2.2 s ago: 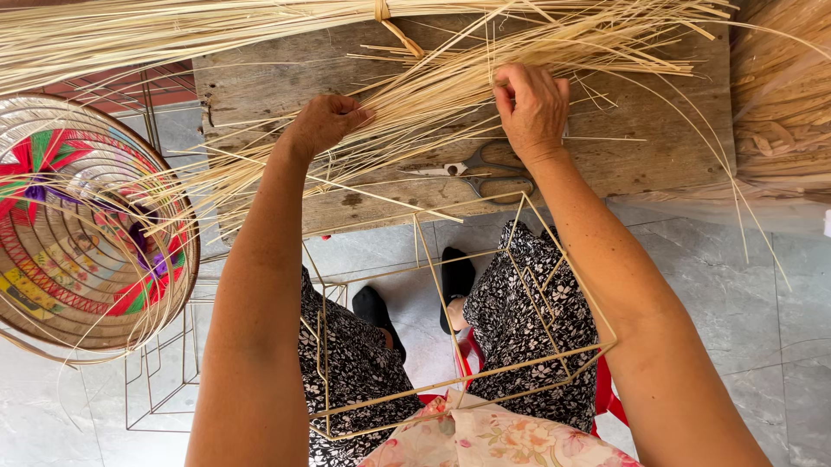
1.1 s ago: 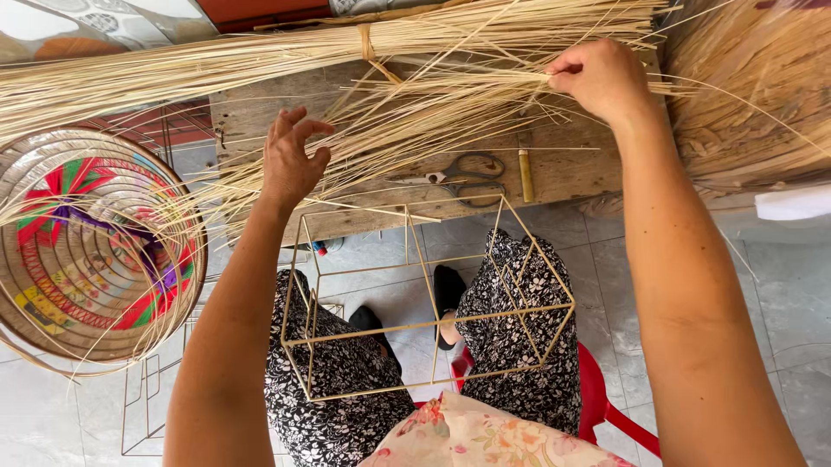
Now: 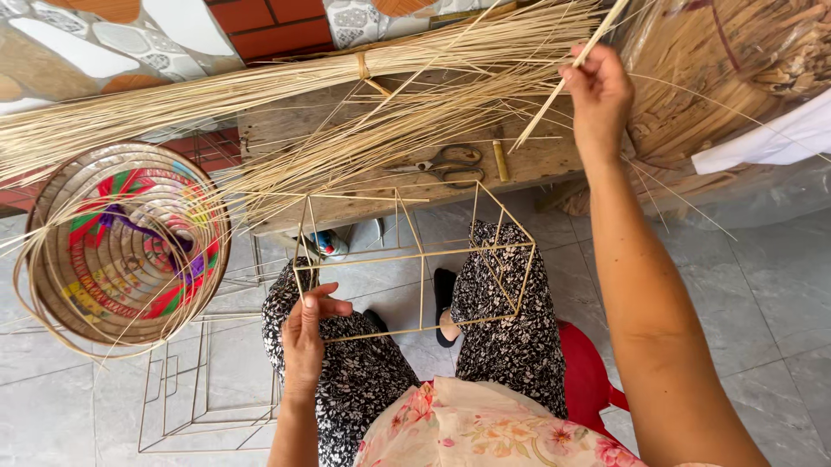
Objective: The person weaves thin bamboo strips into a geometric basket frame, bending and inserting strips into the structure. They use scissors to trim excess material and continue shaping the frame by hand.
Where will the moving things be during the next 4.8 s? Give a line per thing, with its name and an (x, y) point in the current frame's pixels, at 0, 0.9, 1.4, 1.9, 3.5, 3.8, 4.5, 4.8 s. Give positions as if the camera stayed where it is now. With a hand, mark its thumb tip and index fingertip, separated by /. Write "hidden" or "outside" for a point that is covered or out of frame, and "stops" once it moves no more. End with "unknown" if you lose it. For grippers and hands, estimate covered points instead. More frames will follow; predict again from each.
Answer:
box-shaped wire basket frame: (413, 263) (410, 279) (414, 284) (417, 278) (416, 273) (418, 269) stops
long bamboo strip: (571, 71) (548, 97) (626, 194) (555, 118) hidden hidden (393, 143) (400, 183)
left hand: (308, 294)/(333, 284) (320, 341)/(339, 329) (334, 361)/(329, 342) (293, 316)/(294, 300) (306, 305)/(312, 298) (300, 289)/(305, 283) (157, 267)/(183, 245) (149, 312)/(176, 291)
right hand: (567, 69)/(574, 55) (539, 116)/(533, 110) (591, 270)/(588, 265) (553, 169)/(552, 152) unknown

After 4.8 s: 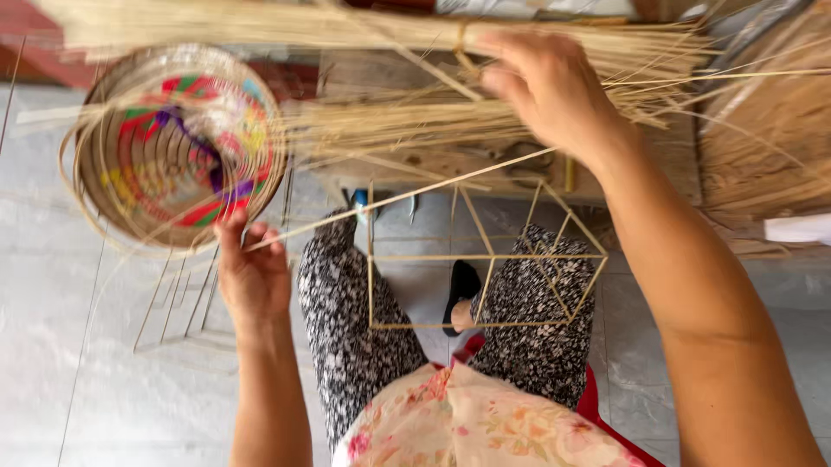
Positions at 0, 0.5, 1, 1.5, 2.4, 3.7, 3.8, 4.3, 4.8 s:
box-shaped wire basket frame: (480, 257) (480, 257) (483, 276) (424, 247) (462, 202) (462, 211) (459, 212) (457, 220) (406, 226)
long bamboo strip: (500, 165) (511, 266) (506, 216) (472, 173) (505, 204) (511, 281) (509, 277) (493, 276) (440, 285)
left hand: (213, 227)/(241, 214) (303, 276)/(313, 235) (387, 294)/(431, 302) (504, 440)/(528, 439) (399, 294)/(398, 273) (397, 280)/(409, 273) (396, 280)/(408, 273) (393, 280)/(403, 281) (424, 328)/(412, 314)
right hand: (495, 85)/(485, 47) (642, 328)/(620, 310) (572, 297)/(556, 280) (523, 246)/(511, 204) (504, 210)/(496, 209) (555, 282)/(538, 271) (538, 272)/(523, 266) (507, 272)/(498, 267) (459, 282)/(454, 280)

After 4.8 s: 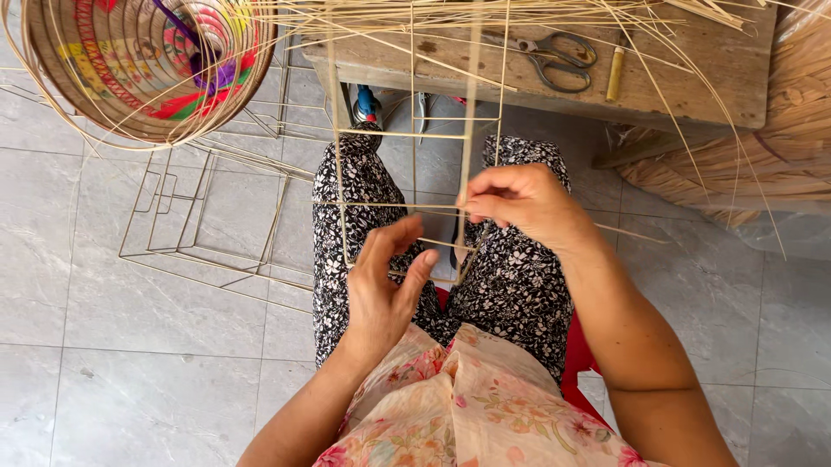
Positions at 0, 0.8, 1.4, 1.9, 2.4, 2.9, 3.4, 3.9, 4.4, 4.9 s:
box-shaped wire basket frame: (413, 136) (384, 112) (385, 124) (481, 144) (497, 130) (458, 131) (372, 113) (339, 85) (332, 96) (340, 103)
metal scissors: (543, 52) (543, 52) (543, 52) (543, 52) (543, 52) (543, 52) (543, 52) (543, 52) (541, 67) (585, 221)
long bamboo strip: (448, 206) (405, 146) (421, 140) (336, 159) (423, 176) (469, 186) (479, 150) (482, 120) (457, 125) (425, 125)
left hand: (424, 252)/(412, 234) (299, 180)/(331, 180) (288, 198)/(312, 193) (359, 166)/(352, 147) (433, 168)/(453, 158) (363, 157)/(384, 131) (253, 164)/(277, 136) (246, 154)/(264, 125) (237, 160)/(252, 128) (252, 157)/(264, 122)
right hand: (471, 205)/(465, 202) (472, 126)/(473, 129) (501, 137)/(495, 139) (504, 197)/(498, 195) (443, 174)/(443, 178) (474, 213)/(470, 164) (624, 177)/(623, 168) (603, 91)/(618, 79) (568, 98)/(574, 70) (570, 252)/(559, 198)

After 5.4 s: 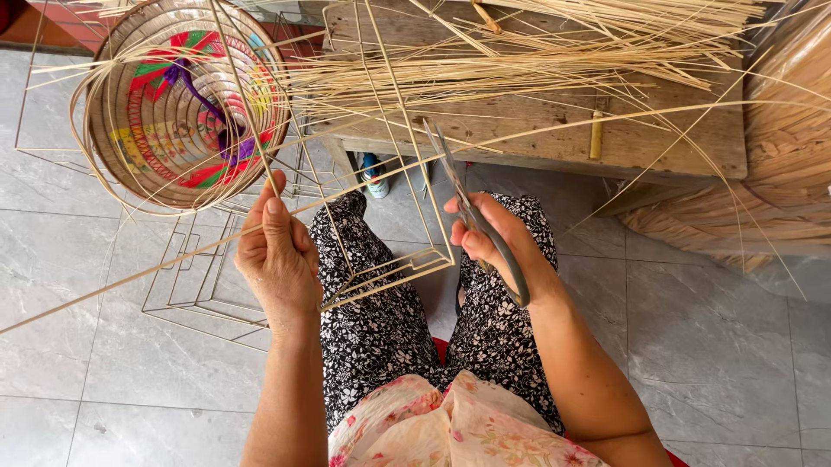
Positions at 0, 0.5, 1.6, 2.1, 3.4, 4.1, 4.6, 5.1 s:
box-shaped wire basket frame: (338, 156) (351, 136) (379, 121) (393, 131) (401, 166) (372, 176) (367, 160) (363, 161)
metal scissors: (474, 214) (470, 180) (484, 174) (488, 167) (511, 236) (509, 242) (500, 208) (493, 196)
long bamboo strip: (396, 170) (344, 165) (356, 166) (363, 176) (417, 214) (443, 203) (467, 166) (375, 229)
left hand: (270, 201)/(282, 175) (287, 171)/(297, 148) (323, 161)/(325, 139) (350, 169)/(350, 146) (357, 225)/(363, 198) (436, 233)/(431, 213) (472, 161)/(466, 164) (466, 146)/(462, 156)
right hand: (463, 238)/(449, 210) (454, 197)/(449, 187) (468, 185)/(464, 192) (478, 163)/(468, 182) (496, 245)/(492, 247) (481, 253)/(488, 237) (471, 224)/(483, 203) (463, 212)/(479, 199)

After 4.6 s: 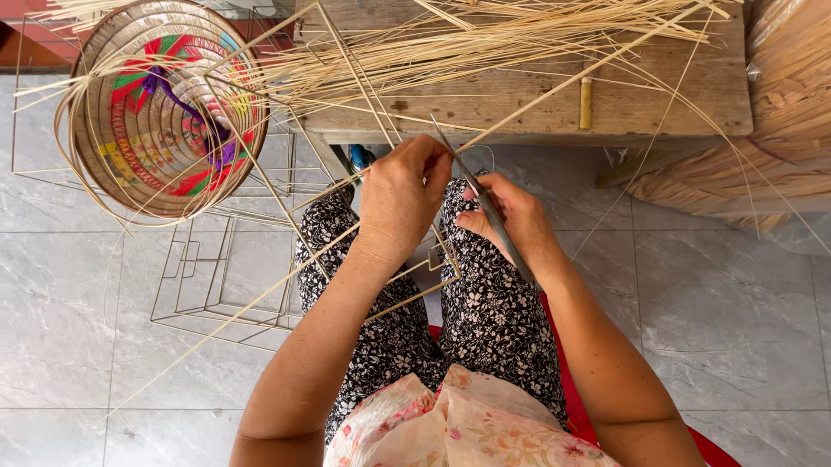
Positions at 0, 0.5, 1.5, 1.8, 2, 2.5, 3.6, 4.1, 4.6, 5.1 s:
box-shaped wire basket frame: (335, 169) (331, 170) (333, 164) (333, 164) (333, 164) (333, 164) (333, 164) (333, 164) (333, 164) (318, 167)
metal scissors: (483, 201) (474, 190) (495, 175) (518, 120) (514, 112) (522, 106) stops
long bamboo strip: (441, 162) (353, 239) (323, 249) (365, 221) (441, 162) (574, 129) (561, 92) (561, 175) (672, 163) (592, 13)
shorter bamboo strip: hidden hidden hidden hidden hidden hidden (557, 92) (552, 179) (659, 165) (570, 26)
left hand: (446, 157)/(440, 160) (438, 141)/(436, 151) (441, 191)/(454, 178) (467, 284)/(495, 268) (516, 315)/(516, 309) (541, 232)/(571, 227) (359, 216)/(369, 200) (307, 269)/(314, 255) (281, 267)/(260, 240) (351, 289)/(354, 267)
right hand: (456, 220)/(466, 196) (446, 208)/(462, 192) (475, 190)/(489, 173) (523, 145)/(525, 114) (526, 119)/(524, 89) (548, 169)/(542, 169) (535, 107)/(519, 116) (531, 198)/(518, 196) (568, 204)/(557, 201) outside

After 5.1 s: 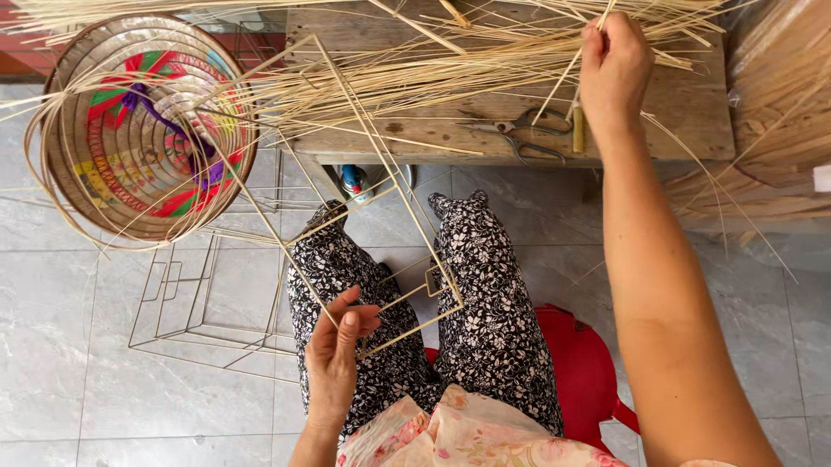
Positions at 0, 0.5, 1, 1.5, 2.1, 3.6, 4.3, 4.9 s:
box-shaped wire basket frame: (325, 195) (337, 205) (330, 229) (98, 342) (133, 344) (179, 316) stops
long bamboo strip: (591, 52) (617, 55) (612, 169) (576, 191) (528, 170) (525, 105) stops
coil of thin bamboo strips: (127, 162) (127, 162) (127, 162) (127, 162) (127, 162) (127, 162) (127, 162) (55, 147)
left hand: (352, 314)/(355, 291) (347, 310)/(369, 301) (331, 335)/(349, 313) (154, 398)/(151, 368) (167, 323)/(142, 318) (192, 97)/(151, 118) (191, 78)/(164, 63) (101, 106)/(103, 92)
right hand: (593, 35)/(592, 39) (616, 54)/(608, 50) (606, 168)/(600, 162) (571, 189)/(566, 184) (501, 212)/(493, 207) (477, 207)/(471, 202) stops

